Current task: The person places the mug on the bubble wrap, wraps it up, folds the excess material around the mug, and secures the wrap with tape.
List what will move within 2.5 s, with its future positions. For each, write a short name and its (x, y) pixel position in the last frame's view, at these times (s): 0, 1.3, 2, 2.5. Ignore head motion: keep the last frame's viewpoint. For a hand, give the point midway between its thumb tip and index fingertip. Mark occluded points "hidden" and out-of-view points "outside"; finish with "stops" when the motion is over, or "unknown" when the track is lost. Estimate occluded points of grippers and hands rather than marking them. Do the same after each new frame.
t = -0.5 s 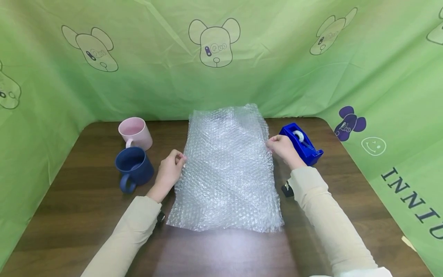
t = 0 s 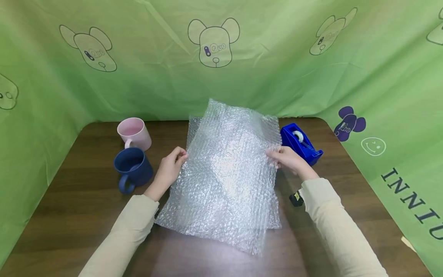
bubble wrap sheet: (226, 171) (235, 166) stops
left hand: (190, 156) (176, 187) (169, 167) (169, 171)
right hand: (273, 156) (288, 161) (287, 169) (285, 171)

